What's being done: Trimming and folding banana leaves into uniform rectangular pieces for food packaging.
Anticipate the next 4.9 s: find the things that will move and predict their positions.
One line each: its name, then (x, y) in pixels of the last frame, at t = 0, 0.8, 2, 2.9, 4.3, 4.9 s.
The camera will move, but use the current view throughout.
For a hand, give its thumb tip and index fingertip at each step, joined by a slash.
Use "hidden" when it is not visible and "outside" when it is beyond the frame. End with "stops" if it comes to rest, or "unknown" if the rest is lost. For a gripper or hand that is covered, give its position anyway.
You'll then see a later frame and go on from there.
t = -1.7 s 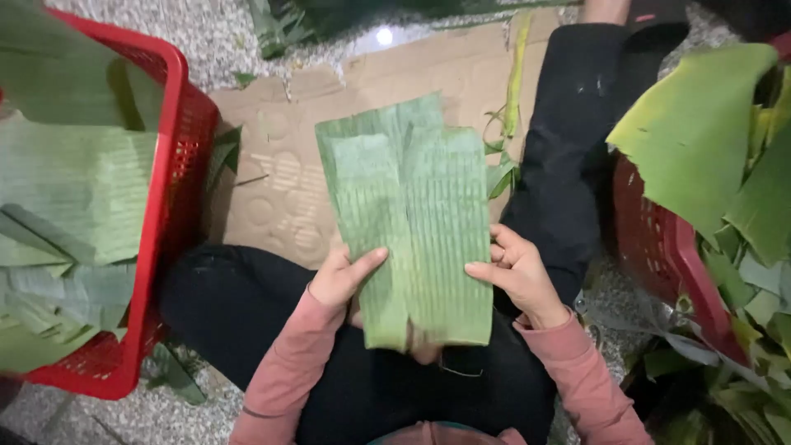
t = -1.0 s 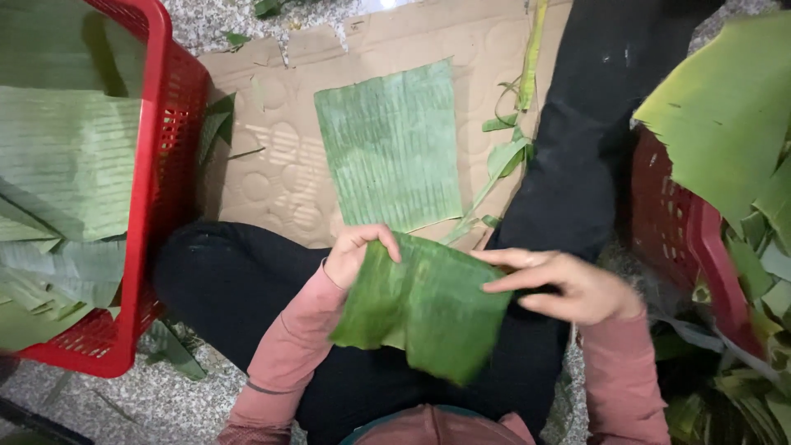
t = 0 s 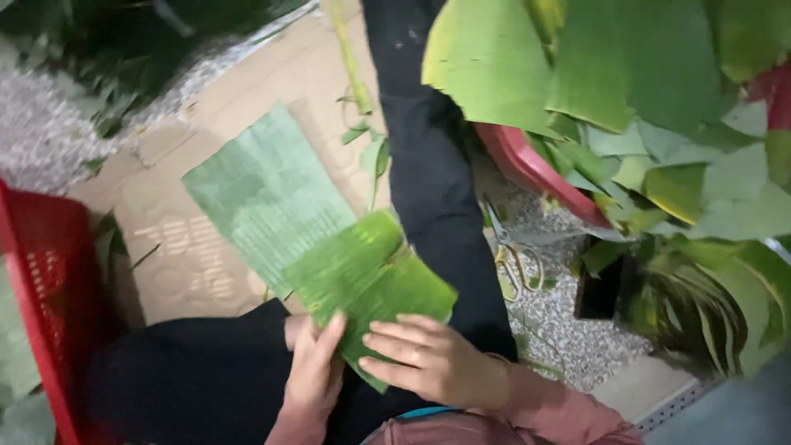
split banana leaf piece with brown blemish: (368, 287) (339, 250) (376, 273) (393, 285) (407, 302) (367, 268)
gold-handled scissors: (509, 251) (518, 309) (484, 325) (491, 332) (483, 335) (532, 275)
left hand: (336, 329)/(337, 298) (306, 272)/(314, 245) (357, 299)/(368, 281) (372, 306)/(380, 283) (373, 298)/(389, 285) (333, 271)/(351, 256)
right hand: (385, 374)/(367, 359) (532, 322)/(513, 315) (478, 364)/(472, 329) (492, 372)/(477, 330) (481, 365)/(481, 356) (524, 292)/(510, 294)

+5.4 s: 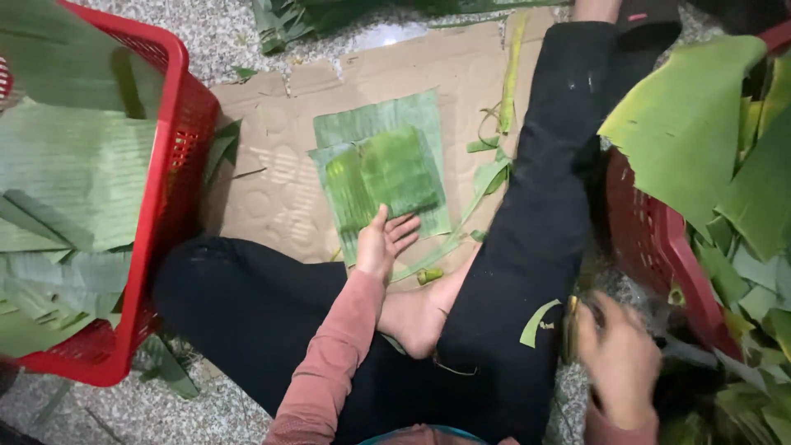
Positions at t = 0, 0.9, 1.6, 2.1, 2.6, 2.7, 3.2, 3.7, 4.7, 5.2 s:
split banana leaf piece with brown blemish: (381, 180) (410, 171) (398, 186) stops
gold-handled scissors: (572, 324) (587, 311) (587, 311) (587, 311) (587, 311) (587, 311) (587, 311) (587, 311) (578, 292) (541, 352)
light green banana leaf with yellow edge: (686, 124) (686, 124) (505, 231) (452, 264) (469, 294) (447, 331) (434, 344) (460, 339) (451, 261) (451, 239)
left hand: (381, 208)/(404, 213) (374, 220)/(375, 202) (394, 228)/(415, 224) (413, 291)/(427, 262) (409, 248)/(426, 262) (396, 251)/(404, 259) (413, 277)/(432, 266) (436, 297)/(441, 294) (419, 269)/(425, 248) (419, 252)/(424, 235)
right hand: (574, 315)/(589, 299) (440, 228)/(432, 217) (521, 314)/(509, 295) (539, 289)/(492, 283) (530, 306)/(531, 291) (526, 317)/(512, 312) (449, 321)/(450, 285) (448, 305)/(459, 314) (565, 325)/(586, 320) (551, 365)/(543, 366)

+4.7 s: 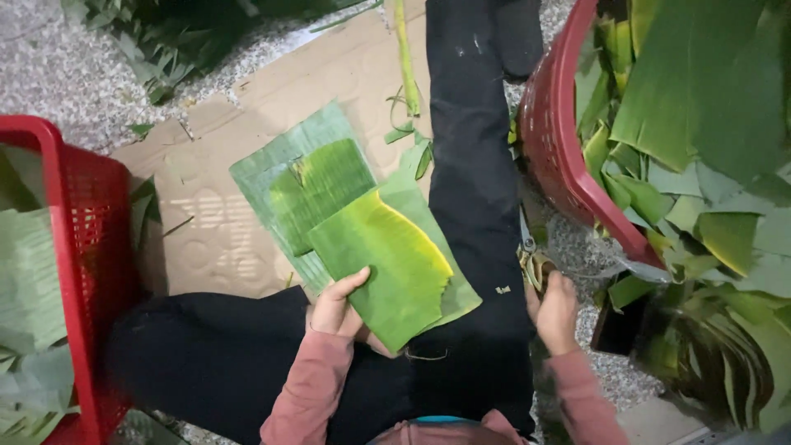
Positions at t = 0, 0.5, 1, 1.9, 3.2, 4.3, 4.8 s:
gold-handled scissors: (531, 253) (502, 323) (497, 331) (529, 307) (545, 274) stops
light green banana leaf with yellow edge: (389, 262) (376, 242) (408, 267) (443, 295) (286, 249) (323, 194) (319, 204)
left hand: (363, 277)/(367, 255) (353, 263)/(358, 243) (383, 288)/(384, 268) (418, 308)/(427, 280) (279, 265)/(277, 246) (326, 204)/(315, 173) (329, 213)/(313, 181)
right hand: (529, 288)/(546, 278) (516, 333)/(507, 337) (492, 367)/(483, 336) (518, 336)/(512, 318) (338, 292)/(304, 284) (328, 163)/(330, 136) (329, 174)/(314, 146)

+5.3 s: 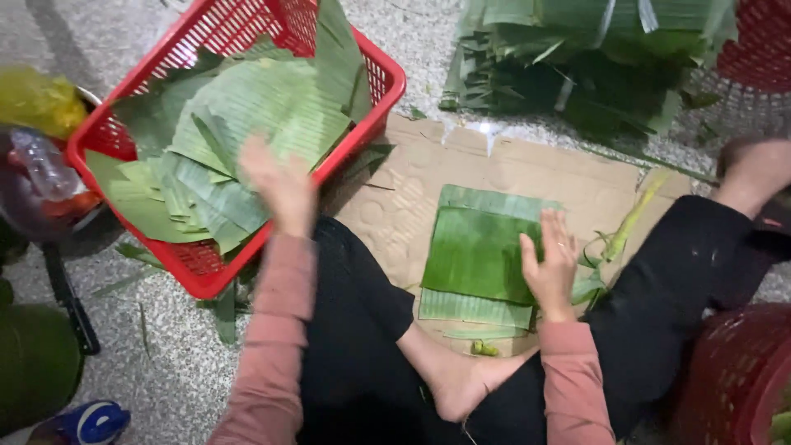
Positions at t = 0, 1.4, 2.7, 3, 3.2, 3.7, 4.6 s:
pale banana leaf sheet with dark stripe: (340, 62) (519, 239) (566, 277) stops
bright green banana leaf with ragged end: hidden hidden outside (626, 333) (554, 325) (562, 304) (566, 332)
left hand: (301, 156)/(272, 130) (485, 290)/(496, 258) (484, 284)/(494, 253) (529, 317)/(543, 308) (522, 325)/(529, 315) (506, 321)/(519, 290) (514, 335)/(524, 323)
right hand: (520, 237)/(539, 213) (521, 269)/(544, 259) outside (610, 385)/(617, 362) (620, 411)/(640, 397) outside outside

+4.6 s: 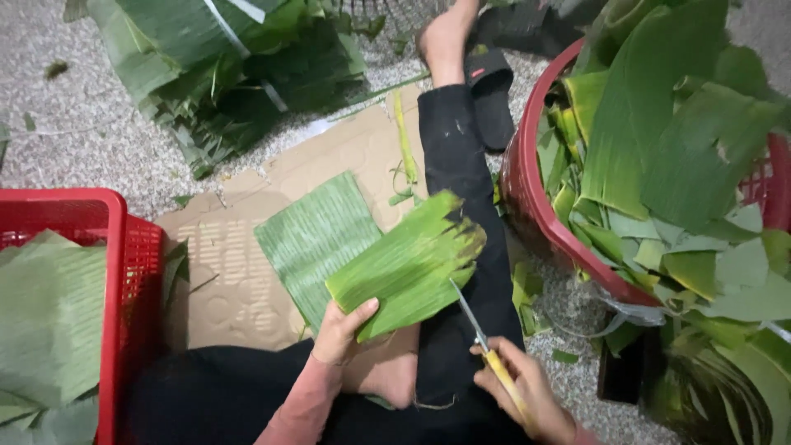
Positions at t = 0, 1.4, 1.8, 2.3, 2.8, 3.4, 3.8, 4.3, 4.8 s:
gold-handled scissors: (489, 355) (504, 347) (506, 344) (536, 317) stops
bright green banana leaf with ragged end: (405, 269) (443, 327) (443, 329) (441, 344) (404, 380) (332, 262) (326, 261) (325, 257) (326, 254)
left hand: (372, 308)/(376, 290) (410, 344)/(419, 314) (410, 344)/(420, 315) (405, 333)/(418, 318) (390, 355)/(394, 355) (293, 282)/(295, 295) (290, 286)/(276, 291) (353, 279)/(353, 246) (345, 275)/(345, 243)
right hand: (477, 380)/(474, 354) (504, 361)/(479, 343) (500, 358)/(487, 353) (534, 320)/(547, 316) (437, 326)/(433, 324) (361, 233)/(366, 231) (365, 234)/(370, 227) (378, 229)/(381, 227) (422, 131)/(430, 127)

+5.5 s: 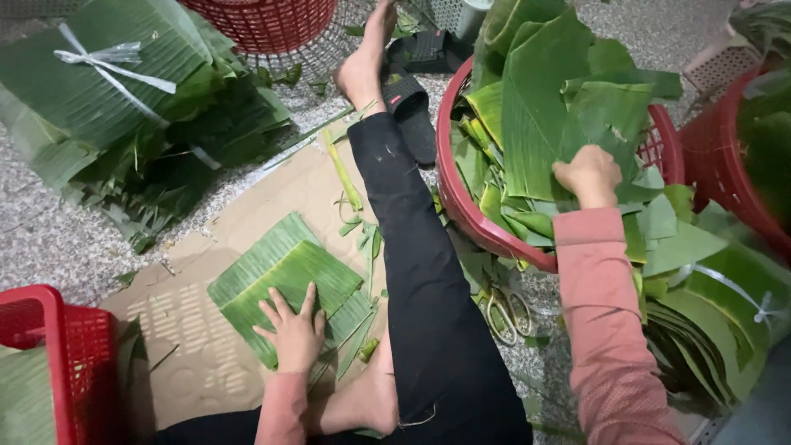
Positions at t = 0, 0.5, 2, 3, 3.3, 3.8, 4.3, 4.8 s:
dark green banana leaf piece: (606, 133) (418, 209) (347, 381) (315, 338) (311, 343) (281, 335) (281, 307) (289, 296)
left hand: (323, 315)/(310, 285) (339, 319)/(344, 287) (325, 357)/(361, 343) (353, 348)/(301, 311) (364, 350)/(303, 306) (268, 305)/(265, 306) (275, 308)/(233, 297) (307, 308)/(276, 289)
right hand: (564, 168)/(582, 174) (487, 244)/(481, 250) (389, 337)/(384, 343) (341, 315)/(338, 317) (335, 312)/(323, 311) (296, 279)/(291, 266) (290, 276)/(300, 270) (283, 259)/(307, 251)

